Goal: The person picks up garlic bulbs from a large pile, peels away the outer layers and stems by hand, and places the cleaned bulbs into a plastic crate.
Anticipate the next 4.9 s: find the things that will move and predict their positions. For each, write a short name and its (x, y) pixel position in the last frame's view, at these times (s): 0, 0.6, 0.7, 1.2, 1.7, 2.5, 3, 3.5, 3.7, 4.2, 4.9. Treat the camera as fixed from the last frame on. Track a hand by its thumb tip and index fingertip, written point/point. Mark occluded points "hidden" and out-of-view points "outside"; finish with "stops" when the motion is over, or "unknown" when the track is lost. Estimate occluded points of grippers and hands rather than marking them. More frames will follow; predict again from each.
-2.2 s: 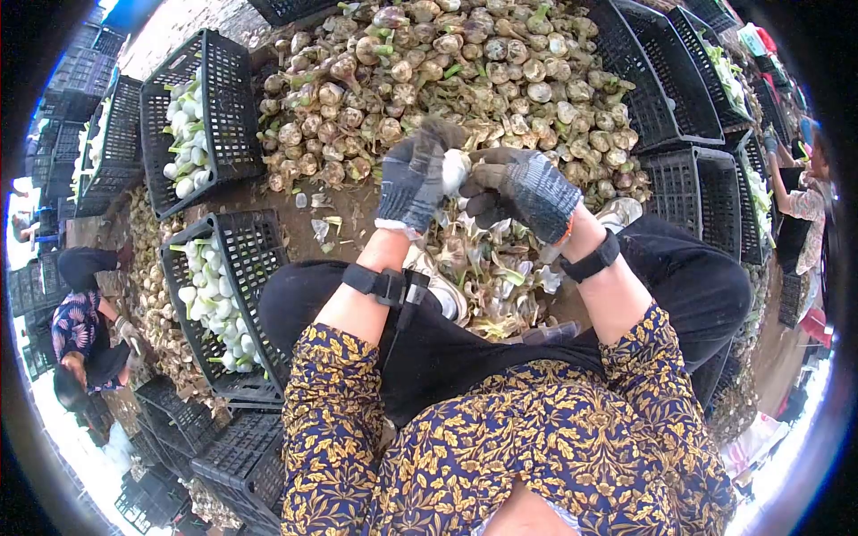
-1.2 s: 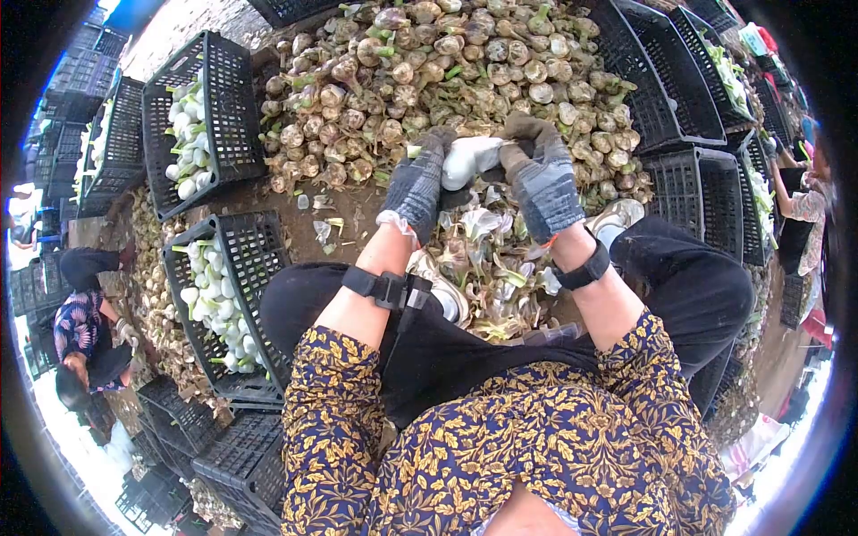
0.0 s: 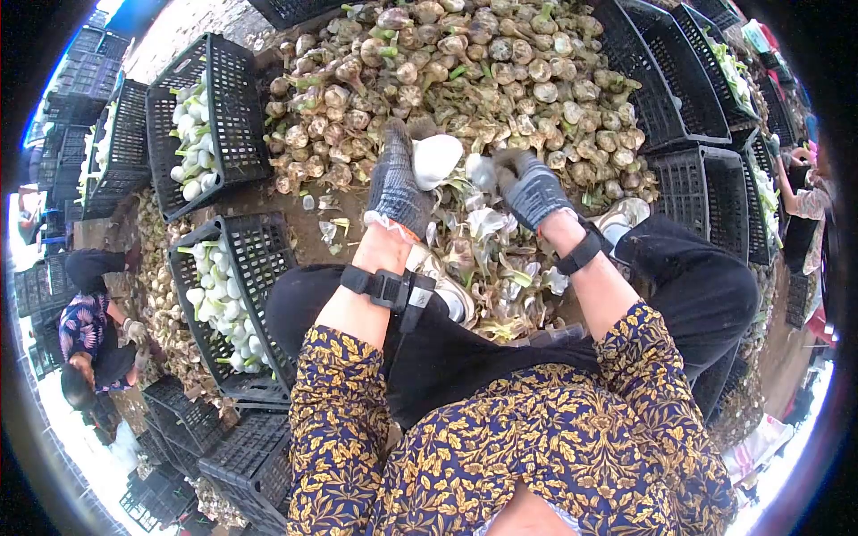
garlic bulb: (434, 159) (432, 165) (442, 172) (446, 179) (165, 75) hidden hidden hidden hidden hidden hidden
garlic bulb with green stem: hidden hidden hidden hidden hidden (583, 111) (473, 147) (463, 157) (460, 159) (458, 162) (468, 154)
left hand: (386, 124)/(420, 130) (385, 126)/(423, 126) (407, 122)/(448, 128) (417, 139)/(442, 149) (138, 120)/(164, 98) (474, 153)/(484, 156) (445, 134)/(455, 127) (443, 152)/(440, 133) (431, 140)/(446, 135) (423, 143)/(439, 136) (459, 145)/(473, 152)
right hand: (503, 168)/(501, 159) (459, 209)/(454, 217) (470, 179)/(457, 182) (486, 165)/(473, 171) (486, 191)/(480, 205) (580, 115)/(584, 109) (503, 135)/(490, 135) (480, 158)/(477, 155) (482, 160)/(482, 158) (480, 164)/(481, 159) (503, 147)/(498, 145)

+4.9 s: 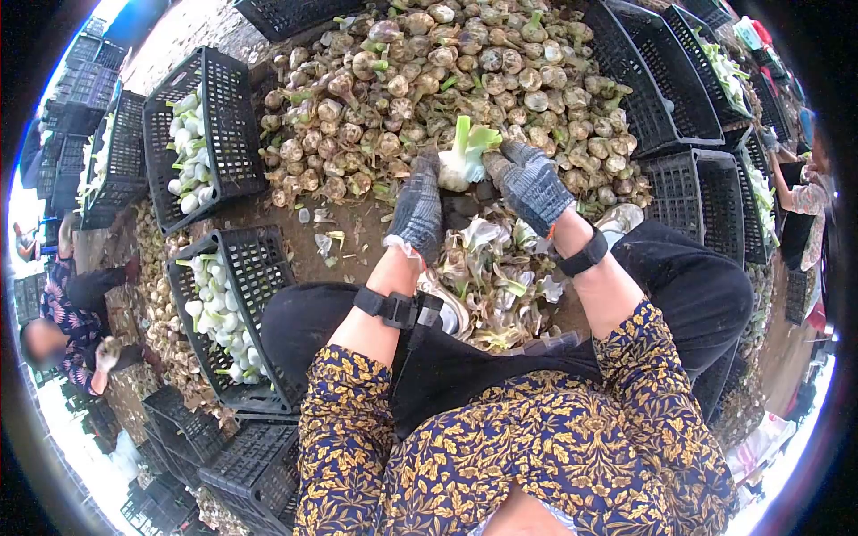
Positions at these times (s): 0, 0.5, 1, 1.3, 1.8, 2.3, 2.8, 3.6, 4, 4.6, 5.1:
garlic bulb with green stem: (457, 167) (462, 166) (432, 174) (451, 189) (452, 190) (452, 168) (423, 172) (422, 181) (223, 138) hidden hidden
left hand: (448, 159)/(462, 165) (438, 154)/(446, 156) (394, 153)/(418, 150) (428, 162)/(436, 156) (427, 157)/(438, 160) (422, 155)/(435, 153) (398, 149)/(413, 147) (385, 158)/(406, 158) (223, 159)/(244, 148) (448, 161)/(466, 170) (495, 156)/(489, 149)
right hand: (491, 159)/(487, 157) (491, 157)/(486, 154) (491, 209)/(496, 177) (458, 173)/(460, 195) (475, 190)/(473, 179) (503, 158)/(490, 152) (515, 171)/(494, 183) (484, 212)/(481, 188) (494, 248)/(490, 243) (608, 152)/(627, 150) (590, 114)/(594, 123)

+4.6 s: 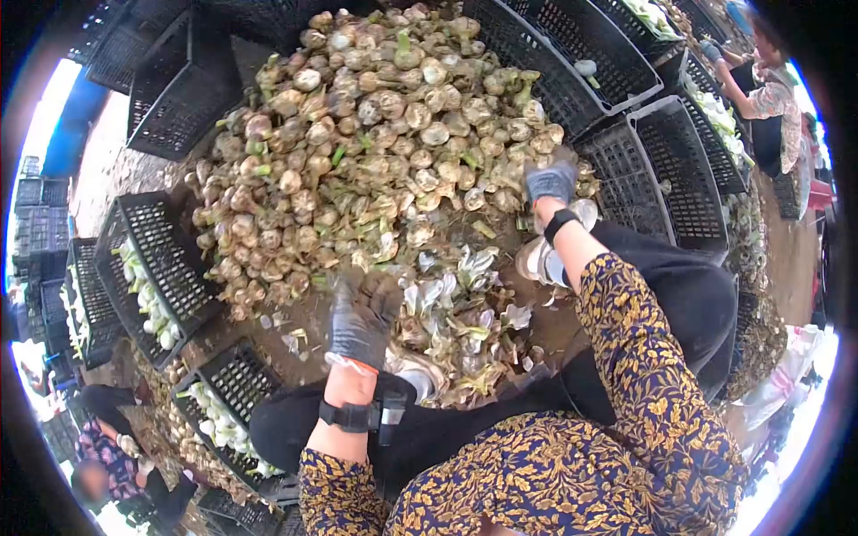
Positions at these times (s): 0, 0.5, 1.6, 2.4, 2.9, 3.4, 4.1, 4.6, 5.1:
garlic bulb with dry stem: hidden (484, 147) (350, 303) (330, 292) (354, 297) (499, 256) hidden hidden hidden
garlic bulb with pale green stem: hidden hidden hidden hidden hidden hidden (553, 136) (589, 85) (415, 312)
left hand: (342, 274)/(365, 271) (381, 256)/(379, 241) (323, 298)/(324, 274) (297, 284)/(337, 287) (316, 285)/(346, 273) (351, 274)/(370, 254) (383, 261)/(392, 254) (396, 261)/(402, 247) (352, 301)/(376, 261)
right hand: (527, 162)/(549, 149) (488, 135)/(499, 140) (356, 298)/(363, 292) (397, 300)/(402, 285) (355, 301)/(362, 291) (520, 259)/(520, 233) (546, 164)/(554, 154) (585, 88)/(596, 92) (428, 300)/(441, 265)

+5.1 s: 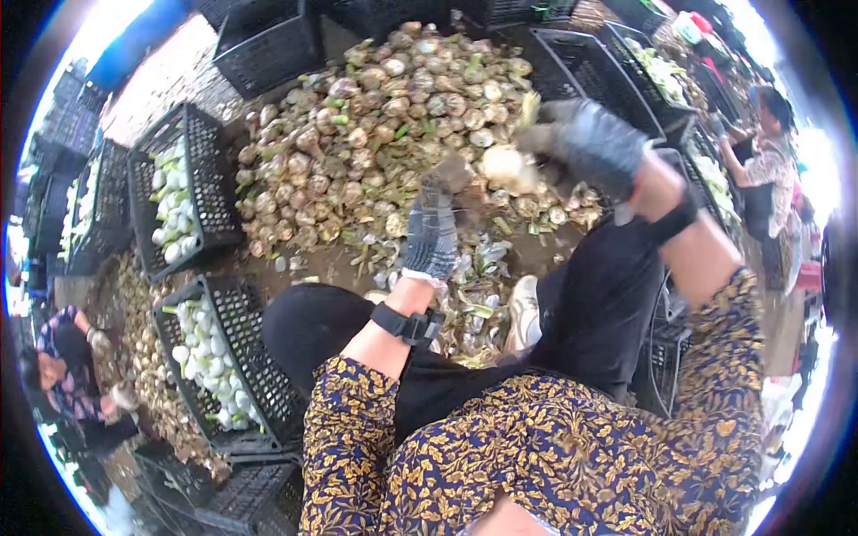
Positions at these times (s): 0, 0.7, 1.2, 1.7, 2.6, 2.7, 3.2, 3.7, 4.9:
garlic bulb with pale green stem: (505, 166) (428, 213) (475, 234) (502, 237) (446, 244) (437, 251) (478, 260) (479, 256) (468, 259)
left hand: (441, 180)/(456, 170) (413, 215)/(401, 193) (449, 205)/(474, 215) (476, 213)/(496, 222) (425, 228)/(441, 230) (420, 230)/(435, 234) (492, 262)/(476, 243) (467, 242)/(462, 236) (455, 239)/(444, 234)
right hand: (524, 144)/(525, 144) (448, 215)/(441, 205) (501, 232)/(496, 225) (533, 227)/(524, 210) (535, 204)/(517, 208) (514, 233)/(504, 216) (499, 257)/(484, 245) (499, 238)/(488, 237) (486, 261)/(475, 262)

